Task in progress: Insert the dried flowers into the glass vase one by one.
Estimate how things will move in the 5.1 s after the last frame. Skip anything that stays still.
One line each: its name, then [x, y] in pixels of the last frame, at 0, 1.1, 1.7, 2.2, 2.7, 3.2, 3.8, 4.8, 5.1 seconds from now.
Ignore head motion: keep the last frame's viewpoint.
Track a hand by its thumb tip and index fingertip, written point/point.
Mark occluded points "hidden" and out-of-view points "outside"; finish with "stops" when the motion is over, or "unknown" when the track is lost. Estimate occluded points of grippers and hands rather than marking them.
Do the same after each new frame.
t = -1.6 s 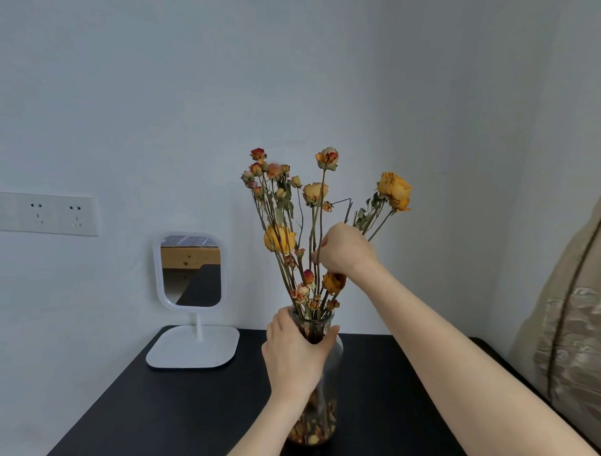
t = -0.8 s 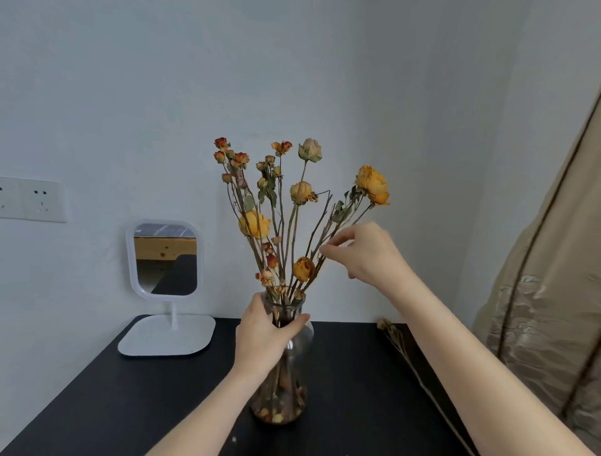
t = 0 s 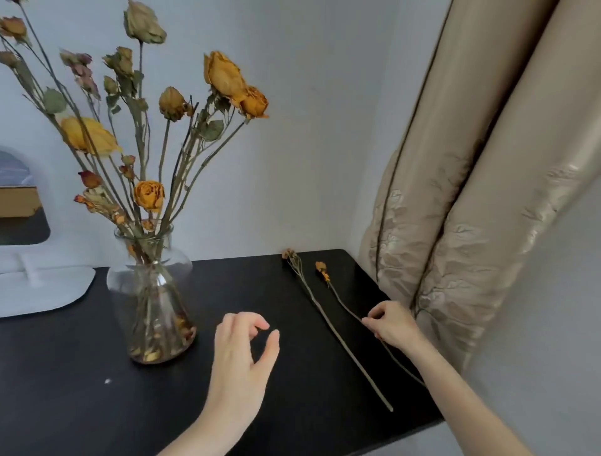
branched dried stem with small pale buds: [324, 315] [314, 292] [246, 199] [116, 16] outside [186, 22] [178, 140] [168, 191] [169, 191]
single orange dried rose on a long curved stem: [364, 322] [361, 307] [320, 254] [298, 248] [286, 247] [281, 248] [278, 253] [272, 258] [268, 260]
left hand: [277, 334]/[272, 328] [316, 270]/[315, 282] [247, 187]/[260, 196] [116, 25]/[147, 40] outside [180, 31]/[193, 52] [184, 130]/[189, 142] [189, 166]/[177, 161] [183, 154]/[172, 155]
right hand: [361, 317]/[366, 317] [351, 304]/[354, 312] [310, 239]/[310, 244] [288, 229]/[286, 238] [276, 223]/[275, 231] [273, 224]/[271, 233] [271, 233]/[269, 240] [266, 242]/[265, 249] [261, 242]/[261, 249]

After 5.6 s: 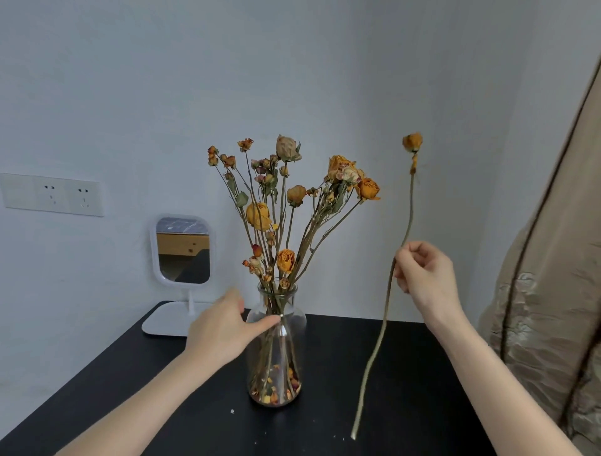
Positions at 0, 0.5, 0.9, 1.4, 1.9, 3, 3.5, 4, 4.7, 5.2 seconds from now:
branched dried stem with small pale buds: [299, 260] [299, 260] [299, 260] [299, 260] [299, 260] [299, 260] [299, 260] [299, 260] [299, 260] [294, 248]
single orange dried rose on a long curved stem: [391, 277] [421, 179] [416, 163] [428, 95] [318, 175] [290, 235] [283, 239] [278, 234] [278, 234] [270, 230]
left hand: [278, 314]/[247, 314] [305, 307]/[286, 281] [307, 303]/[282, 286] [306, 303]/[280, 285] [306, 302]/[278, 283] [295, 312]/[278, 289] [290, 313]/[273, 287] [285, 310]/[273, 280] [269, 284]/[266, 280] [267, 273]/[266, 269]
right hand: [398, 253]/[395, 258] [439, 166]/[443, 171] [432, 153]/[434, 156] [452, 78]/[457, 87] [324, 166]/[321, 171] [286, 209]/[289, 219] [283, 210]/[289, 225] [294, 254]/[304, 270] [278, 301]/[284, 285] [277, 279]/[281, 282]

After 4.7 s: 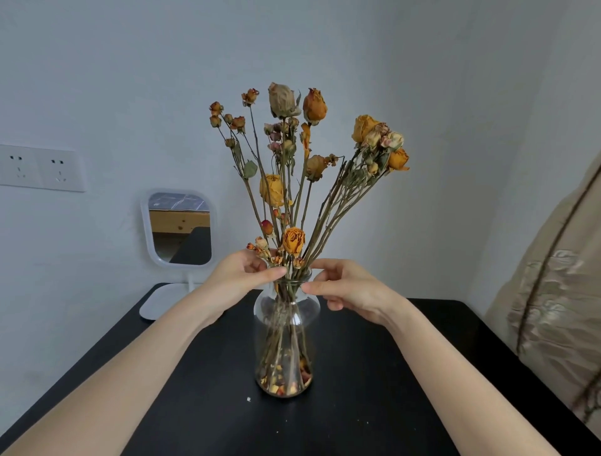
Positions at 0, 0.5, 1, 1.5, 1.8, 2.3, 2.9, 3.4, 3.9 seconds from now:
left hand: [286, 267]/[281, 263] [284, 256]/[281, 251] [284, 266]/[281, 266] [299, 304]/[283, 277] [304, 300]/[288, 278] [296, 285]/[290, 264] [293, 270]/[291, 262] stops
right hand: [298, 287]/[300, 268] [296, 262]/[300, 266] [296, 268]/[293, 263] [293, 295]/[293, 272] [291, 292]/[295, 278] [305, 285]/[310, 266] [320, 245]/[318, 253] [314, 271]/[300, 267] [314, 247]/[308, 252]

